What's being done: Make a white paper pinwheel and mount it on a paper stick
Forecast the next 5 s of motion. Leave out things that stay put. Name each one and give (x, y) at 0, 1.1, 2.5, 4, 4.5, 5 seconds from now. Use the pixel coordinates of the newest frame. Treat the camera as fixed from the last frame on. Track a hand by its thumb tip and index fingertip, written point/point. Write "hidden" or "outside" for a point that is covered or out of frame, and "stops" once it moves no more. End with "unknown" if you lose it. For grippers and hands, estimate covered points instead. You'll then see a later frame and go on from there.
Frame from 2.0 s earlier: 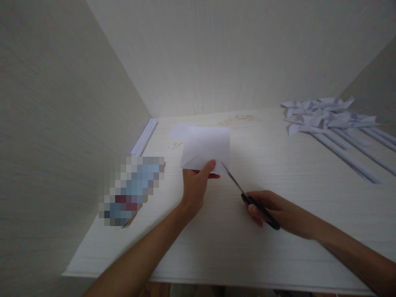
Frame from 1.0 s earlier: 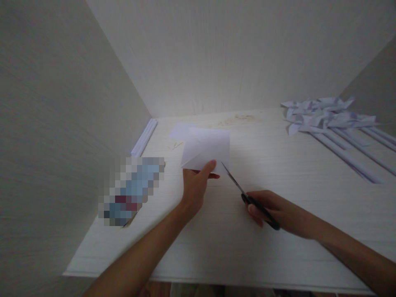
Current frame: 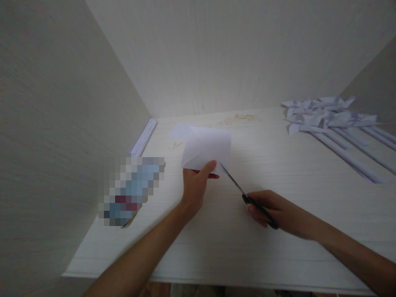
creased white paper square: (208, 149) (207, 150) (216, 155) (220, 158) stops
left hand: (216, 161)/(213, 156) (216, 161)/(212, 154) (223, 167)/(221, 160) (228, 171)/(226, 168) stops

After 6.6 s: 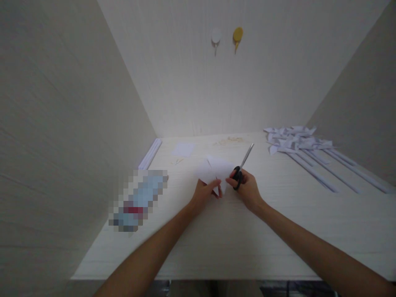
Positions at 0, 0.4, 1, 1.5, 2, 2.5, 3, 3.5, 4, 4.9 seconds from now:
creased white paper square: (216, 174) (216, 174) (210, 170) (212, 171) (213, 171) (213, 171) (198, 165) (193, 165) stops
black-handled scissors: (241, 167) (243, 167) (241, 173) (241, 172) (239, 172) (241, 171) (234, 173) (230, 190) stops
left hand: (222, 181)/(222, 186) (226, 182)/(225, 188) (220, 177)/(219, 183) (222, 178)/(221, 183) (223, 178)/(222, 184) (222, 178)/(221, 184) (209, 169)/(209, 172) (206, 168)/(206, 169) stops
right hand: (227, 181)/(233, 179) (228, 177)/(234, 176) (224, 188)/(228, 183) (223, 186)/(229, 183) (223, 185)/(229, 183) (224, 183)/(231, 182) (227, 178)/(230, 190) (225, 196)/(242, 206) stops

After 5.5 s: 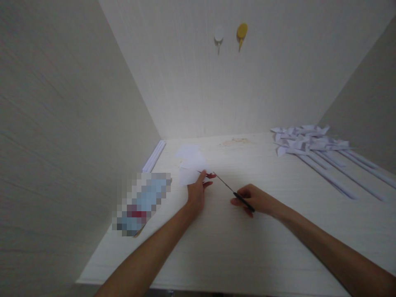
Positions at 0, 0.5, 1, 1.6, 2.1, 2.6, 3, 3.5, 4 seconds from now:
creased white paper square: (194, 168) (218, 175) (219, 174) (220, 173) (218, 176) (225, 170) (222, 175) (218, 173) (217, 174)
black-handled scissors: (234, 193) (247, 175) (244, 176) (241, 179) (240, 179) (247, 173) (247, 177) (250, 176) (249, 174)
left hand: (207, 171)/(207, 172) (229, 186)/(231, 191) (228, 185)/(229, 191) (230, 188)/(227, 190) (206, 171)/(209, 174) (211, 175)/(216, 177) (201, 163)/(210, 176) (215, 179)/(215, 175) (209, 169)/(215, 173)
right hand: (229, 200)/(244, 208) (231, 186)/(237, 187) (230, 192)/(237, 190) (230, 196)/(237, 192) (231, 195)/(237, 191) (233, 186)/(240, 183) (232, 191)/(240, 187) (233, 186)/(240, 185) (233, 185)/(240, 183)

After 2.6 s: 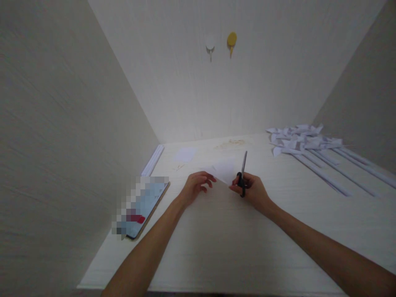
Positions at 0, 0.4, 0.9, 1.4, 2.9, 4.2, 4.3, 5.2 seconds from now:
creased white paper square: (222, 172) (218, 177) (215, 175) (214, 176) (214, 172) stops
left hand: (208, 178)/(213, 179) (198, 166)/(207, 178) (212, 181)/(211, 177) (206, 172)/(212, 175) (223, 181)/(219, 174) (218, 179)/(217, 175) (218, 179)/(217, 176) (221, 181)/(218, 174)
right hand: (229, 187)/(236, 185) (228, 192)/(236, 188) (229, 188)/(237, 186) (229, 186)/(236, 184) (227, 184)/(233, 184) (223, 195)/(230, 190) (223, 195)/(230, 189) (224, 191)/(231, 189)

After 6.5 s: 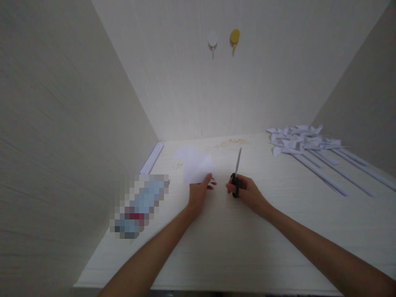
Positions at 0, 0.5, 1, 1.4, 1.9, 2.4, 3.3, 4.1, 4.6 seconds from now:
creased white paper square: (198, 168) (188, 171) (188, 171) (188, 171) (203, 172) (213, 174) (215, 172) stops
black-handled scissors: (236, 175) (226, 190) (225, 191) (225, 191) (238, 174) (240, 173) (237, 175) (254, 166) (251, 169)
left hand: (212, 174)/(212, 177) (201, 169)/(204, 173) (203, 170)/(205, 173) (203, 170)/(205, 174) (216, 176)/(217, 180) (224, 184)/(225, 188) (215, 179)/(216, 178) (219, 182)/(217, 171) (221, 180)/(217, 172)
right hand: (224, 185)/(230, 187) (222, 196)/(237, 207) (222, 197)/(237, 208) (222, 198)/(237, 207) (226, 185)/(231, 188) (227, 187)/(231, 186) (227, 191)/(232, 187) (236, 175)/(242, 175) (233, 179)/(238, 178)

